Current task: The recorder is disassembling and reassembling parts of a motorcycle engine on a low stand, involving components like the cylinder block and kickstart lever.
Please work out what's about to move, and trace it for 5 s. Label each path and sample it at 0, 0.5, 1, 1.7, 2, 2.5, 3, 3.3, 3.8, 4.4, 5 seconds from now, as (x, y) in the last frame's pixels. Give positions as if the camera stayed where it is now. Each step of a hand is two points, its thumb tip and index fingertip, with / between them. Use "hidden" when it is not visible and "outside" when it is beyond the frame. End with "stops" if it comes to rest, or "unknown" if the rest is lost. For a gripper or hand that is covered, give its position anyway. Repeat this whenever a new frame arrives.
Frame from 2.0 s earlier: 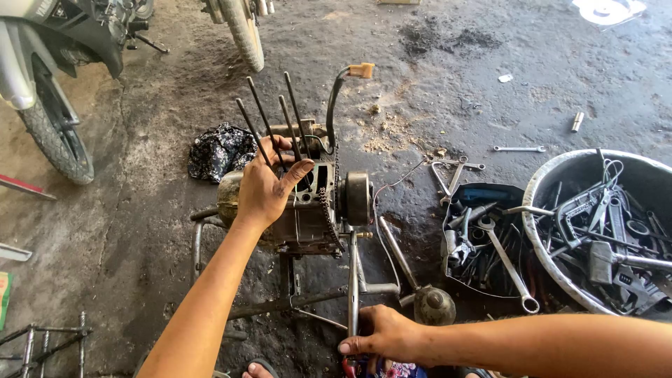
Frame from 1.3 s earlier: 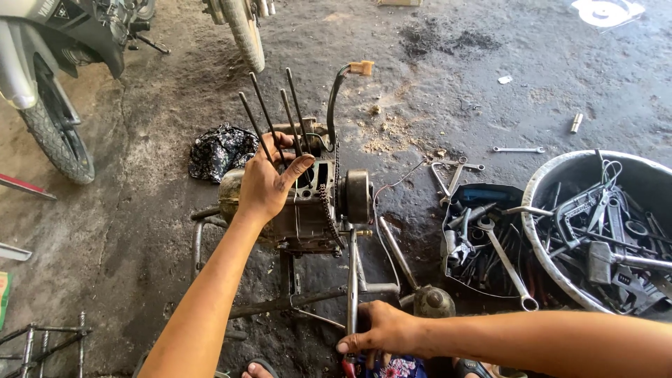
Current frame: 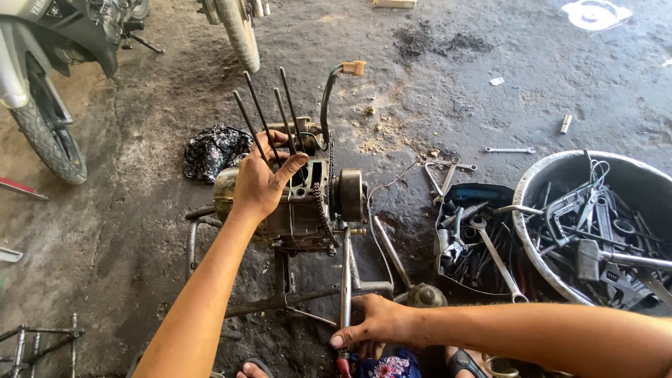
left hand: (307, 158)/(287, 142) (306, 157)/(285, 141) (306, 158)/(284, 140) (307, 159)/(287, 144) (306, 158)/(287, 142) (279, 169)/(245, 156) (361, 347)/(353, 361) (359, 357)/(354, 356) (360, 357)/(352, 366) (361, 361)/(352, 374) (348, 364)/(348, 359)
right hand: (336, 340)/(339, 323) (334, 335)/(339, 325) (336, 339)/(341, 326) (337, 340)/(340, 322) (337, 339)/(339, 319) (333, 294)/(348, 288) (329, 293)/(331, 293) (335, 288)/(332, 294) (342, 289)/(340, 295) (340, 291)/(338, 295) (335, 299)/(345, 298)

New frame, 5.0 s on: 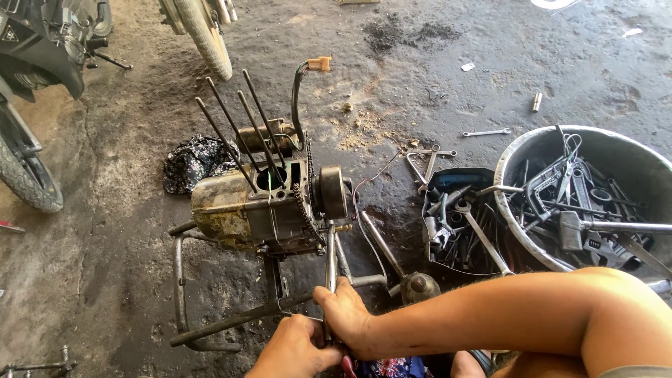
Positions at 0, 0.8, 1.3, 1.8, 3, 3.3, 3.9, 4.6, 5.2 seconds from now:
motorcycle engine crankcase with long studs: (268, 206) (266, 203) (272, 198) (259, 213) (260, 222) (256, 220) (239, 228) (246, 216) (248, 218)
right hand: (319, 293)/(331, 292) (321, 293)/(336, 289) (322, 292)/(336, 289) (319, 298)/(332, 293) (338, 284)/(359, 291) (337, 284)/(354, 285) (318, 299)/(331, 292) (319, 308)/(333, 277) (320, 309)/(332, 276)

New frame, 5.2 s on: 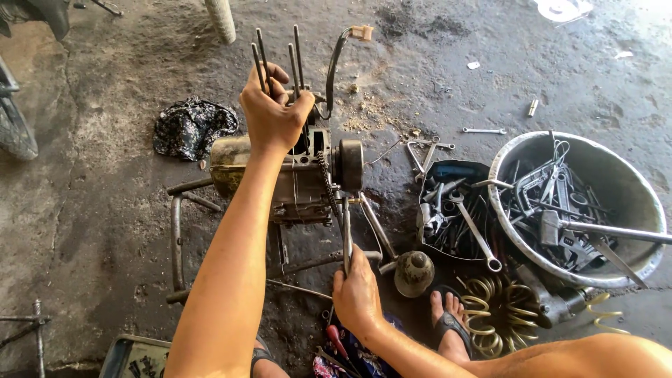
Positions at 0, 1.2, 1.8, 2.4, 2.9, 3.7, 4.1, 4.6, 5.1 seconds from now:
left hand: (302, 92)/(286, 85) (301, 97)/(281, 91) (302, 95)/(282, 83) (297, 91)/(280, 86) (292, 89)/(278, 86) (295, 92)/(277, 87) (293, 92)/(274, 90) (297, 88)/(277, 78) (288, 85)/(274, 86)
right hand: (341, 272)/(353, 242) (354, 235)/(348, 246) (328, 260)/(333, 255) (338, 265)/(349, 236) (337, 264)/(349, 236) (333, 252)/(342, 236) (333, 244)/(340, 242) (331, 255)/(345, 240) (341, 259)/(349, 236)

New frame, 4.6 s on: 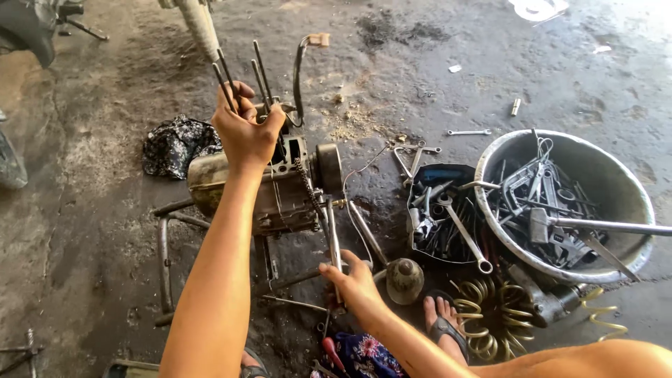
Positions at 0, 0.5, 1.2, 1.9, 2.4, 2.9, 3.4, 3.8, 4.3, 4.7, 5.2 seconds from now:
chrome kickstart lever: (335, 253) (336, 251) (340, 256) (341, 248) (339, 246) (343, 248) (344, 247) stops
motorcycle engine crankcase with long studs: (266, 185) (266, 185) (272, 183) (272, 183) (272, 183) (272, 183) (272, 183) (272, 183) (272, 183) (279, 183) (280, 183)
left hand: (276, 105)/(255, 97) (268, 103)/(253, 104) (276, 108)/(230, 97) (364, 299)/(352, 304) (357, 298)/(352, 306) (364, 304)/(363, 315) (374, 307)/(345, 298) (326, 259)/(348, 257) (333, 264)/(350, 268) (338, 269)/(351, 275) (338, 278)/(343, 277)
right hand: (321, 269)/(337, 252) (333, 272)/(341, 248) (330, 254)/(340, 250) (327, 255)/(331, 260) (333, 257)/(334, 261) (334, 254)/(340, 242) (334, 253)/(339, 249) (336, 250)/(340, 252) (329, 245)/(342, 262) (342, 249)/(345, 252) (338, 247)/(343, 251)

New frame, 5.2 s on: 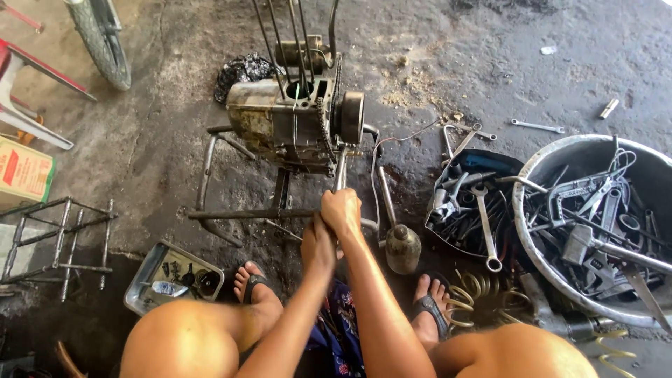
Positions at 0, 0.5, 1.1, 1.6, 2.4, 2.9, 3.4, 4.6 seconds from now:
left hand: (317, 215)/(327, 219) (322, 237)/(339, 252) (316, 191)/(336, 203) (315, 196)/(335, 213) (333, 244)/(340, 249) (315, 191)/(328, 200) (315, 194)/(339, 212) (300, 10)/(290, 5)

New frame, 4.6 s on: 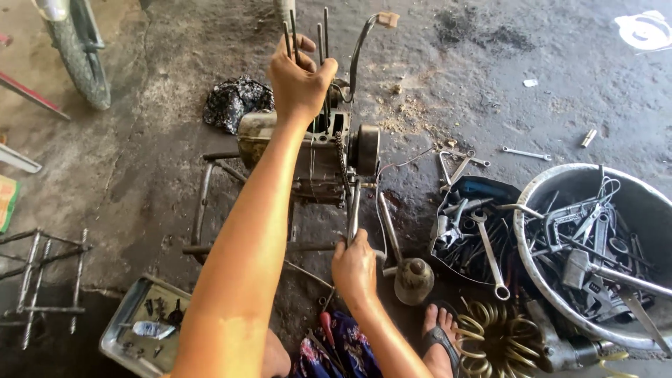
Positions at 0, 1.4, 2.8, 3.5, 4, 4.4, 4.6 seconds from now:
left hand: (325, 56)/(314, 50) (313, 52)/(303, 58) (377, 178)/(394, 114) (374, 185)/(372, 136) (368, 183)/(370, 139) (371, 183)/(376, 133) (372, 188)/(376, 135)
right hand: (343, 241)/(350, 242) (343, 245)/(351, 241) (338, 237)/(343, 237) (343, 238)/(348, 232) (343, 237)/(355, 229) stops

